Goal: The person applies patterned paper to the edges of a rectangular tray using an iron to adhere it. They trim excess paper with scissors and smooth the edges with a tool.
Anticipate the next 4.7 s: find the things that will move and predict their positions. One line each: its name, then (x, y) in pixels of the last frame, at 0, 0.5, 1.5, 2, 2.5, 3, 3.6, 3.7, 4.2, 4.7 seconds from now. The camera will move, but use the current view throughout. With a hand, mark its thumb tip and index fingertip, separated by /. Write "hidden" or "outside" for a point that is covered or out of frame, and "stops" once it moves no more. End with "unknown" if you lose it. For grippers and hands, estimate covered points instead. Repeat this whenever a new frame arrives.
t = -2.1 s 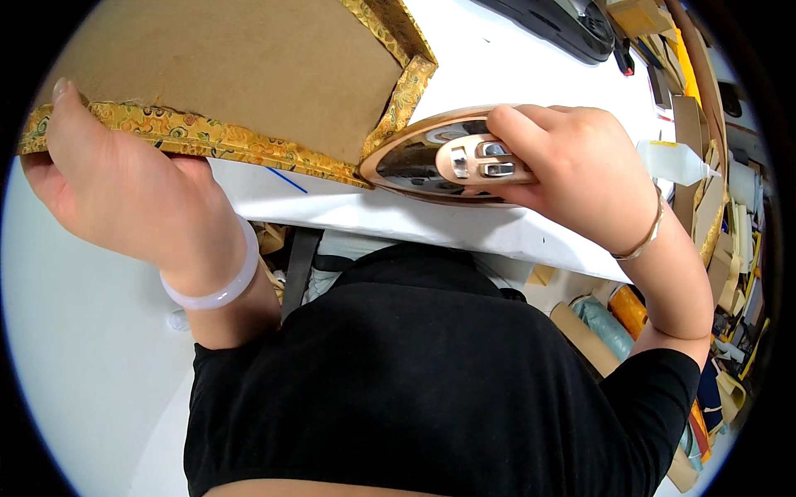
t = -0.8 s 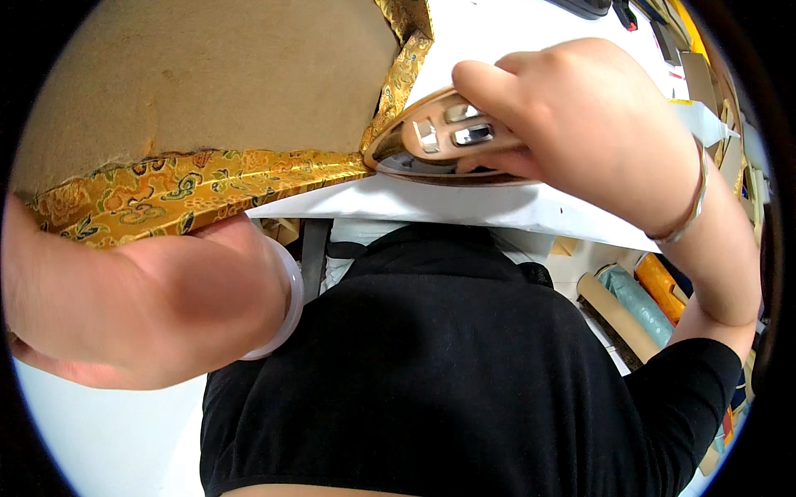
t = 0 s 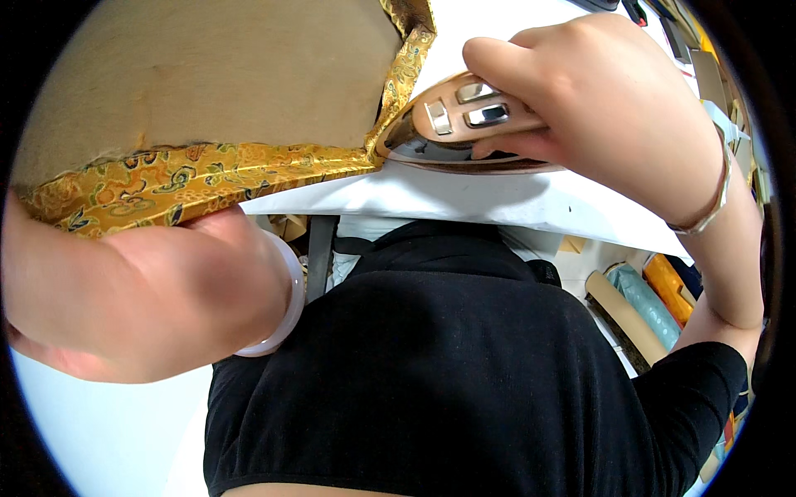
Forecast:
cardboard tray with gold patterned edging: (199, 81) (192, 75) (191, 51) (179, 62) (180, 55) (178, 66) (176, 70) (183, 70) stops
rose-gold and black cordless iron: (479, 124) (524, 131) (485, 93) (521, 99) (489, 88) (506, 109) (515, 117) (497, 127) (495, 92) (478, 143)
left hand: (203, 84)/(85, 84) (176, 111)/(58, 134) (165, 108)/(48, 147) (200, 97)/(48, 142) (185, 111)/(50, 178) (186, 105)/(57, 168) (183, 109)/(67, 167) (184, 119)/(75, 164) (182, 108)/(77, 158) (181, 112)/(65, 168)
right hand: (504, 127)/(510, 71) (552, 151)/(556, 91) (509, 101)/(514, 49) (546, 118)/(553, 61) (503, 93)/(532, 42) (527, 113)/(534, 58) (536, 131)/(546, 78) (529, 139)/(527, 85) (525, 91)/(557, 45) (517, 155)/(504, 99)

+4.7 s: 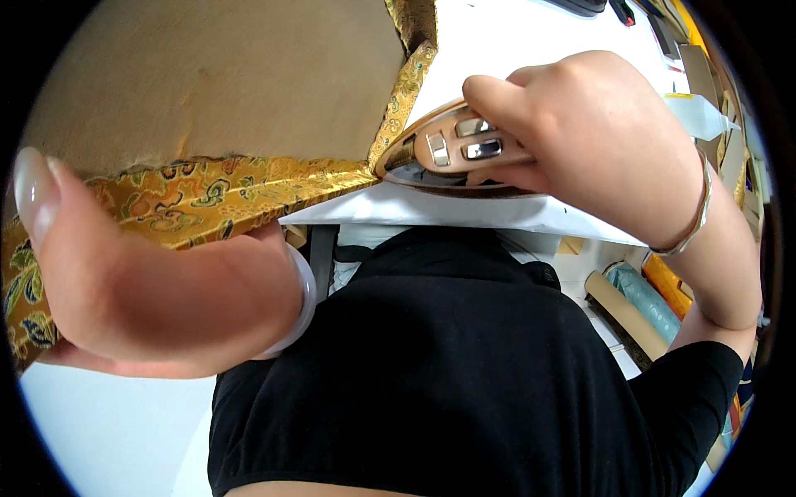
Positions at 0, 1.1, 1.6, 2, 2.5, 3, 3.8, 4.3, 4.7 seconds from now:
cardboard tray with gold patterned edging: (199, 84) (176, 54) (164, 47) (165, 58) (190, 67) (138, 58) (374, 26) (422, 11) (472, 10)
rose-gold and black cordless iron: (475, 149) (500, 87) (504, 77) (537, 96) (544, 104) (593, 98) hidden outside outside
left hand: (192, 123)/(80, 172) (174, 124)/(68, 157) (124, 140)/(67, 140) (107, 154)/(61, 151) (116, 168)/(79, 161) (60, 168)/(31, 156) (261, 7)/outside outside outside
right hand: (512, 160)/(498, 106) (515, 92)/(529, 53) (518, 79)/(526, 32) (550, 101)/(576, 63) (547, 98)/(585, 77) (600, 76)/(639, 64) unknown

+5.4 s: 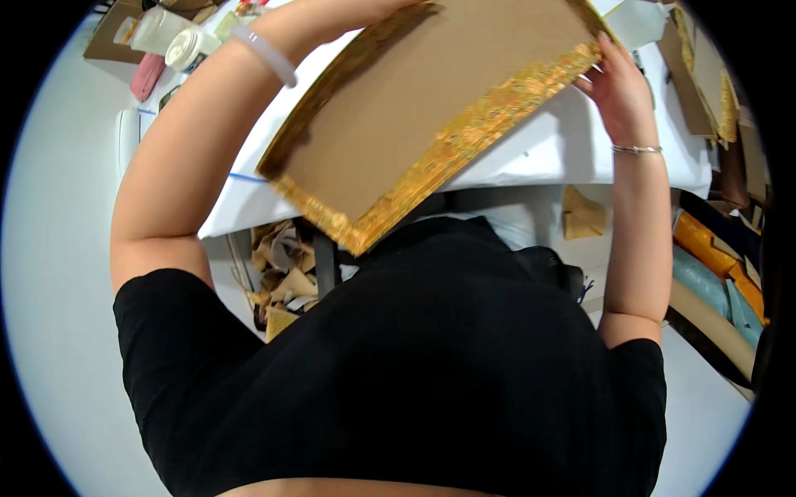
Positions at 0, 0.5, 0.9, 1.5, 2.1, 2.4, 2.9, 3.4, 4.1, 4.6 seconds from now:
cardboard tray with gold patterned edging: (429, 87) (432, 112) (406, 123) (402, 127) (397, 135) (398, 136) (391, 139) stops
left hand: outside (273, 179)/(284, 146) (286, 199)/(306, 182) (292, 206)/(312, 191) (289, 195)/(289, 161) (294, 209)/(306, 191) (295, 212)/(311, 196) (297, 213)/(313, 197) (300, 213)/(303, 187) (303, 214)/(303, 187)
right hand: (590, 27)/(573, 22) (606, 63)/(608, 61) (497, 104)/(490, 89) (493, 104)/(485, 93) unknown

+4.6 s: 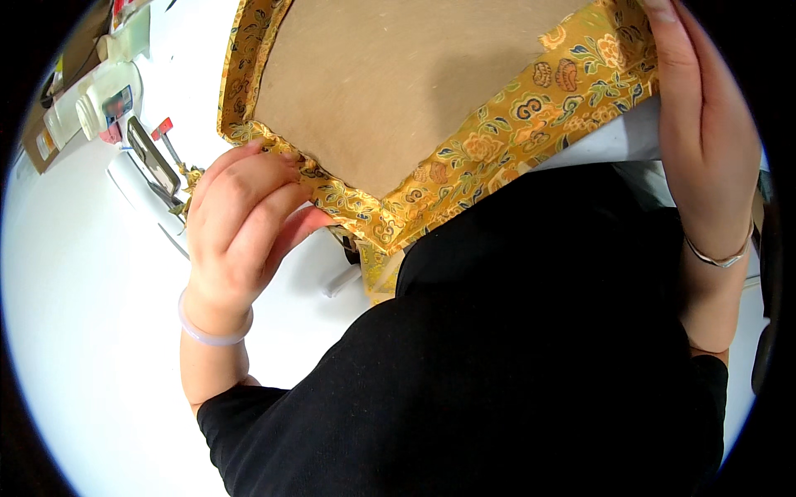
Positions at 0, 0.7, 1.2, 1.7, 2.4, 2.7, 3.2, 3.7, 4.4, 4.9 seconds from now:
cardboard tray with gold patterned edging: (435, 62) (438, 64) (438, 63) (435, 66) (435, 58) (436, 59) (433, 52) (434, 58) (451, 64) (461, 69)
left hand: (325, 212)/(306, 182) (325, 212)/(305, 179) (328, 209)/(308, 179) (320, 222)/(331, 198) (340, 248)/(354, 224) (345, 243)/(364, 219) (348, 233)/(360, 221) (348, 233)/(367, 218) (354, 242)/(377, 230) (351, 244)/(377, 236)
right hand: (715, 132)/(708, 104) (720, 146)/(713, 119) (719, 142)/(712, 115) (723, 146)/(715, 118) (723, 136)/(715, 107) (723, 126)/(714, 100) (713, 101)/(701, 71) (722, 106)/(708, 72) (725, 107)/(710, 72) (741, 150)/(731, 120)

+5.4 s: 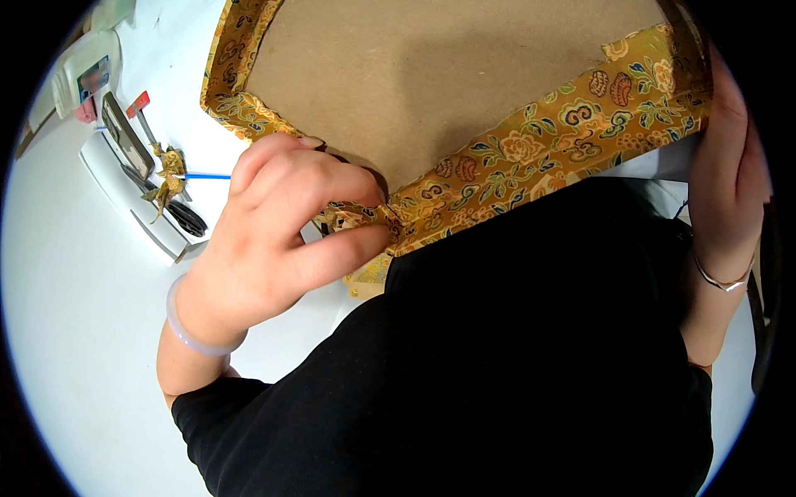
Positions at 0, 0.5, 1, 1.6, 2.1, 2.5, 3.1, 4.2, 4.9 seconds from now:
cardboard tray with gold patterned edging: (479, 65) (485, 66) (495, 53) (496, 47) (500, 36) (506, 35) (545, 9) outside outside
left hand: (354, 242)/(379, 228) (361, 223)/(373, 211) (372, 214)/(366, 207) (373, 216)/(378, 202) (390, 216)/(376, 209) (379, 212)/(367, 211) (378, 193)/(369, 187) (389, 211)/(384, 196) (428, 197)/(339, 172)
right hand: (744, 186)/(738, 159) (746, 171)/(739, 140) unknown

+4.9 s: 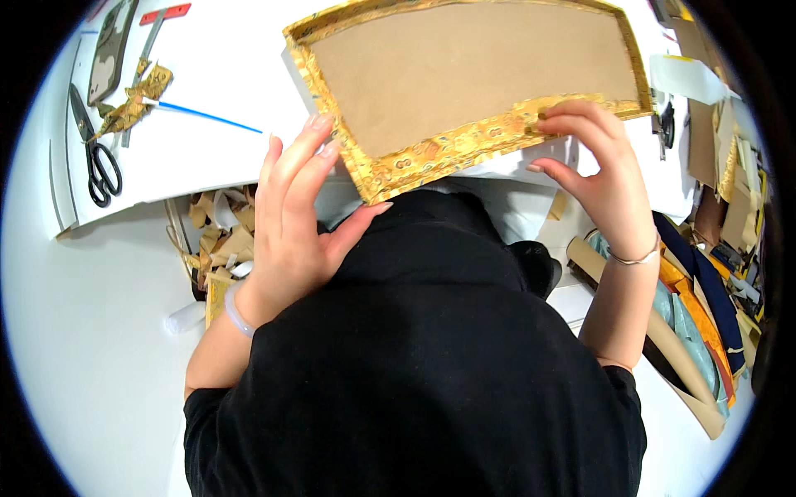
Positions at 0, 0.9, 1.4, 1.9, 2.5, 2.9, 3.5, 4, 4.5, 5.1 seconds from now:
long black-handled scissors: (665, 122) (665, 122) (663, 131) (704, 223) (531, 121) (509, 92) (499, 80) (517, 75) (518, 61) (535, 69)
left hand: (369, 205)/(340, 143) (291, 17)/outside (294, 27)/outside outside outside outside outside outside (289, 10)/outside outside
right hand: (545, 153)/(549, 124) (660, 116)/(656, 103) (667, 132)/(663, 137) (697, 299)/(679, 259) (650, 177)/(595, 140) (633, 119)/(577, 100) (628, 100)/(571, 80) (640, 94)/(587, 75) (632, 88)/(583, 68) (621, 117)/(590, 100)

